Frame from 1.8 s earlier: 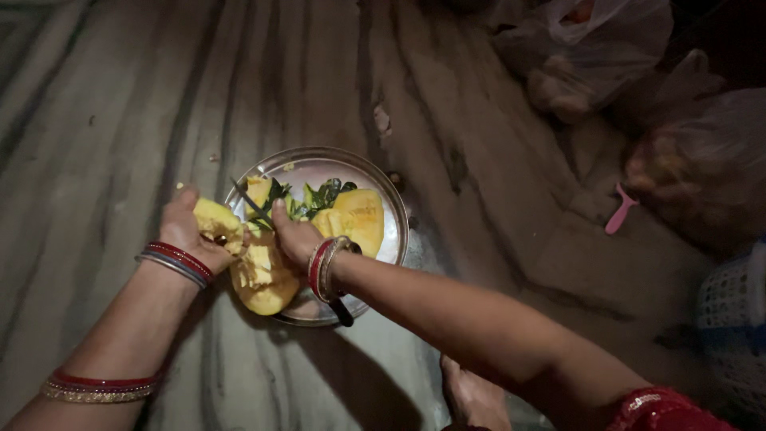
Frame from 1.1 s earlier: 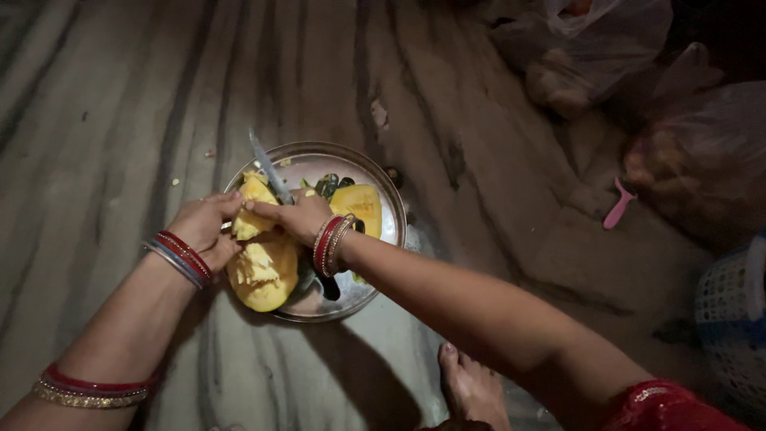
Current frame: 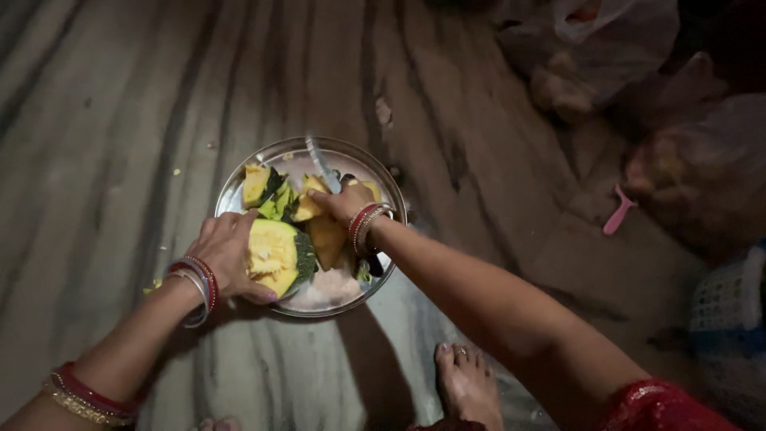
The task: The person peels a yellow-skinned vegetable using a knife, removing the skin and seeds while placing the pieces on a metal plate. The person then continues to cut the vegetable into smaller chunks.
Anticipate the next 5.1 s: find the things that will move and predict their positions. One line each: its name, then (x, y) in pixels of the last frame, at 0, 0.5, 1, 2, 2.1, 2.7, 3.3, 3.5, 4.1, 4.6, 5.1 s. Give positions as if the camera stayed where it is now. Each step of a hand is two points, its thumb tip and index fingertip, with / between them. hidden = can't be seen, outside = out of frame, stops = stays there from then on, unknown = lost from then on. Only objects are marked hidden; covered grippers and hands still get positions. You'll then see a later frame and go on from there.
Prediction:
kitchen knife with black handle: (339, 198) (332, 204) (315, 229) (317, 239) (317, 237) (313, 235) (321, 237) (322, 238) (314, 236) (312, 224) (303, 195)
large pumpkin section with green rind: (275, 257) (278, 277) (281, 274) (278, 270) (276, 269) (274, 264) (271, 262) (266, 263) (263, 261) (261, 239) (252, 223)
peeled yellow pumpkin chunk: (311, 199) (307, 215) (311, 203) stops
clump of pumpkin pulp and seeds: (266, 255) (275, 274) (277, 260) hidden hidden (243, 218) (279, 203) stops
left hand: (269, 301)/(249, 214) (282, 298)/(257, 235) (288, 282)/(255, 229) (290, 269)/(286, 238) (289, 266)/(282, 240) (256, 212)/(247, 204) (264, 189)/(260, 181) (251, 204)/(236, 201) (247, 242)/(220, 244) (242, 199)/(235, 220) (221, 194)/(252, 186)
right hand: (312, 194)/(334, 208) (310, 203)/(335, 198) (280, 228)/(297, 235) (286, 233)/(316, 235) (284, 234)/(313, 235) (292, 228)/(305, 239) (294, 225)/(318, 242) (301, 225)/(327, 238) (286, 221)/(316, 229) (276, 220)/(288, 245) (294, 182)/(300, 194)

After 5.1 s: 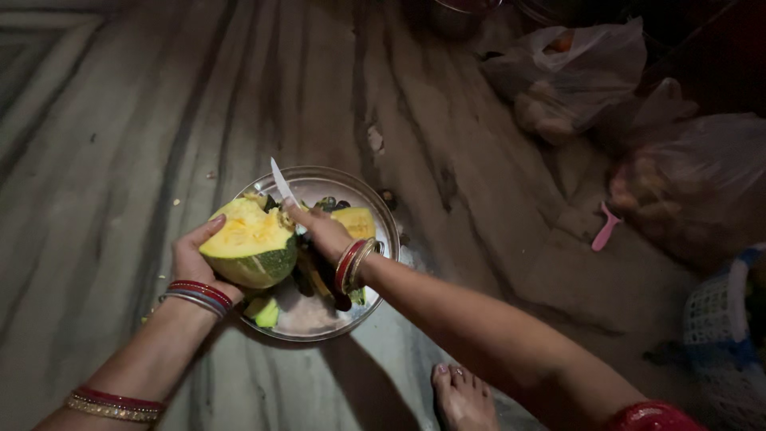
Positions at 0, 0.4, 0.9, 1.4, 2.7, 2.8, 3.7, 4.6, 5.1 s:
kitchen knife with black handle: (299, 215) (287, 202) (291, 216) (278, 226) (304, 271) (303, 271) (301, 273) (286, 232) (289, 223)
large pumpkin section with green rind: (251, 244) (245, 237) (244, 238) (234, 226) (260, 286) (261, 289) (259, 299) (273, 303) (273, 303)
small pumpkin wedge with speckled rind: hidden hidden hidden hidden hidden hidden (270, 257) (237, 236) (241, 233)
left hand: (221, 216)/(250, 207) (210, 213)/(244, 202) (215, 213)/(239, 204) (202, 208)/(219, 190) (256, 242)/(202, 214) (273, 257)/(247, 228) (280, 273)/(263, 235) (241, 247)/(243, 223) (247, 244)/(255, 229)
right hand: (290, 203)/(296, 215) (285, 200)/(285, 202) (258, 253)/(297, 228) (248, 237)/(285, 241) (282, 274)/(294, 288) (281, 282)/(288, 289) (276, 283)/(304, 289) (264, 225)/(281, 237) (264, 212)/(280, 226)

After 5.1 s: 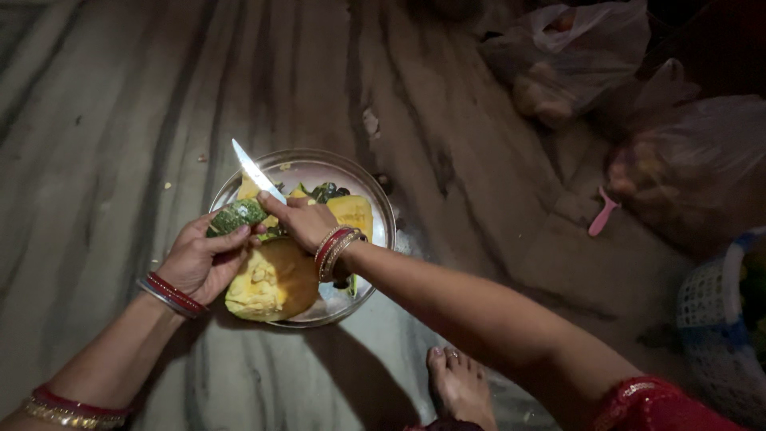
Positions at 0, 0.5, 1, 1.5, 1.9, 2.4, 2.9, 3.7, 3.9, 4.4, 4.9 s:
kitchen knife with black handle: (287, 206) (280, 206) (272, 197) (278, 203) (271, 204) (251, 211) (262, 210) (269, 217) (269, 215) (251, 205) (256, 209)
small pumpkin wedge with speckled rind: (237, 217) (237, 215) (232, 212) (228, 211) (229, 210) (233, 213) (229, 228) (233, 232) (233, 230) (244, 226) (245, 224)
left hand: (243, 228)/(252, 212) (241, 224)/(252, 209) (239, 220)/(247, 209) (238, 214)/(245, 204) (239, 215)/(245, 205) (241, 210)/(249, 204) (212, 197)/(239, 201) (220, 188)/(252, 187) (222, 182)/(256, 186) (235, 180)/(253, 182) (239, 173)/(256, 194)
right hand: (261, 194)/(277, 210) (263, 192)/(278, 227) (256, 190)/(271, 221) (249, 200)/(283, 225) (248, 197)/(273, 229) (247, 203)/(262, 235) (254, 203)/(269, 233) (241, 209)/(260, 220) (244, 204)/(261, 225) (247, 196)/(256, 230) (250, 201)/(257, 217)

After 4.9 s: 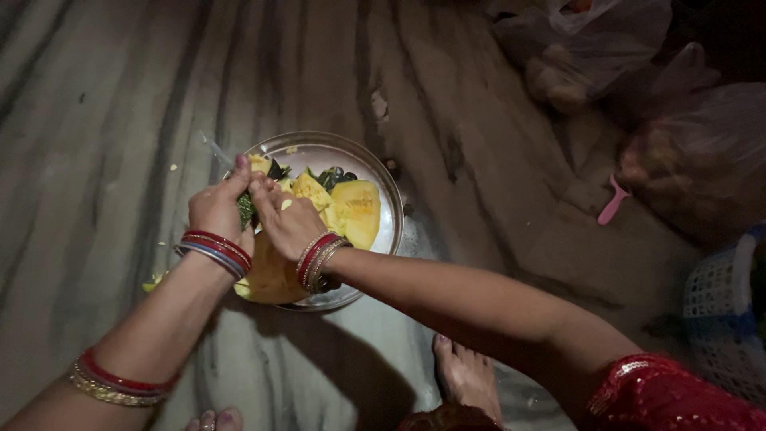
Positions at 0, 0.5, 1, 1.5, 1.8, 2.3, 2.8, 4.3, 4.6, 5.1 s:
kitchen knife with black handle: (255, 192) (257, 201) (237, 212) (262, 207) (259, 214) (256, 212) (237, 212) (272, 206) (270, 207) (260, 209)
small pumpkin wedge with speckled rind: (244, 207) (241, 207) (231, 203) (233, 198) (228, 204) (226, 200) (231, 200) (240, 222) stops
left hand: (237, 154)/(256, 177) (163, 155)/(235, 176) (146, 167)/(236, 177) (207, 177)/(240, 171) (157, 173)/(250, 184) (142, 169)/(236, 188) (145, 161)/(206, 181) (233, 192)/(258, 180) (225, 184)/(255, 177) (240, 187)/(258, 184)
right hand: (249, 183)/(257, 200) (236, 196)/(253, 203) (231, 210)/(223, 204) (221, 211)/(259, 186) (218, 216)/(255, 198) (228, 200)/(257, 218) (227, 206)/(236, 229) (227, 201)/(258, 227) (220, 208)/(261, 230) (224, 201)/(246, 210)

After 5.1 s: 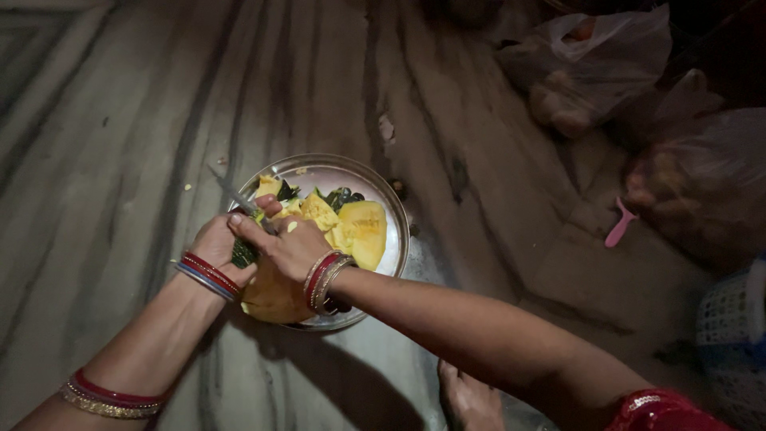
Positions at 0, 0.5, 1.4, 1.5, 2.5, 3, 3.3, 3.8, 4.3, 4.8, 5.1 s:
kitchen knife with black handle: (269, 227) (261, 212) (256, 202) (255, 201) (242, 198) (267, 192) (274, 193) (274, 196) (293, 209) (313, 211) (327, 199)
large pumpkin section with green rind: (276, 296) (276, 296) (276, 296) (276, 296) (276, 296) (276, 296) (276, 296) (276, 296) (276, 296) (276, 296) (289, 285)
small pumpkin wedge with speckled rind: (247, 242) (248, 236) (251, 195) (251, 194) hidden hidden hidden (254, 198) (263, 210) (273, 206) (287, 209)
left hand: (250, 205)/(268, 202) (251, 208)/(257, 204) (191, 163)/(251, 175) (193, 166)/(246, 174) (213, 168)/(232, 169) (231, 177)/(241, 180) (248, 217)/(258, 196) (242, 183)/(242, 180) (244, 198)/(246, 190) (265, 201)/(264, 187) (292, 279)/(272, 229)
right hand: (235, 220)/(256, 228) (250, 209)/(269, 247) (242, 197)/(256, 221) (244, 197)/(256, 226) (243, 192)/(260, 230) (242, 176)/(248, 226) (272, 206)/(254, 176) (267, 196)/(271, 194) (289, 171)/(281, 220) (279, 195)/(287, 202) (299, 197)/(312, 199)

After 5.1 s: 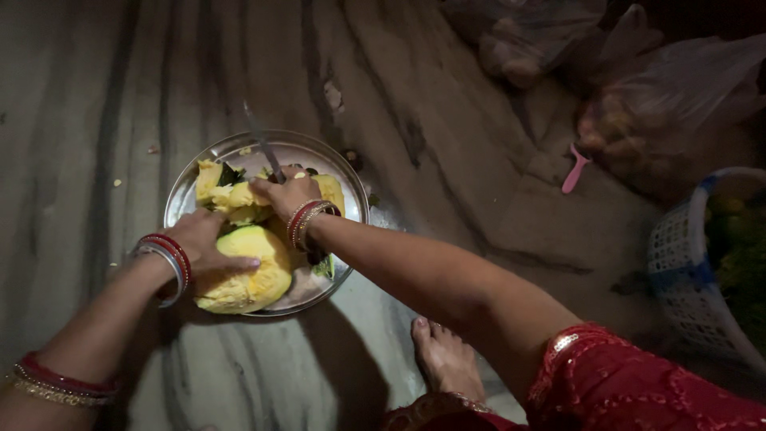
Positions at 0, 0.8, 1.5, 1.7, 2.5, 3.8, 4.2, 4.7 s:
kitchen knife with black handle: (283, 182) (292, 181) (248, 174) (250, 177) (255, 181) (289, 191) (282, 194) hidden
large pumpkin section with green rind: (245, 271) (251, 270) (217, 222) (213, 225) (214, 226) (254, 209) (246, 195) (254, 198)
small pumpkin wedge with speckled rind: (241, 196) (259, 199) hidden hidden hidden hidden hidden hidden
left hand: (255, 268)/(228, 219) (267, 272)/(229, 227) (199, 202)/(230, 204) (200, 202)/(233, 197) (193, 203)/(226, 204) (219, 194)/(239, 193) (228, 194)/(231, 188) (237, 198)/(241, 193)
right hand: (251, 182)/(267, 184) (266, 174)/(294, 173) (241, 168)/(257, 180) (225, 179)/(248, 191) (237, 223)/(256, 188) (260, 218)/(300, 222) (260, 190)/(287, 214) (249, 198)/(272, 235)

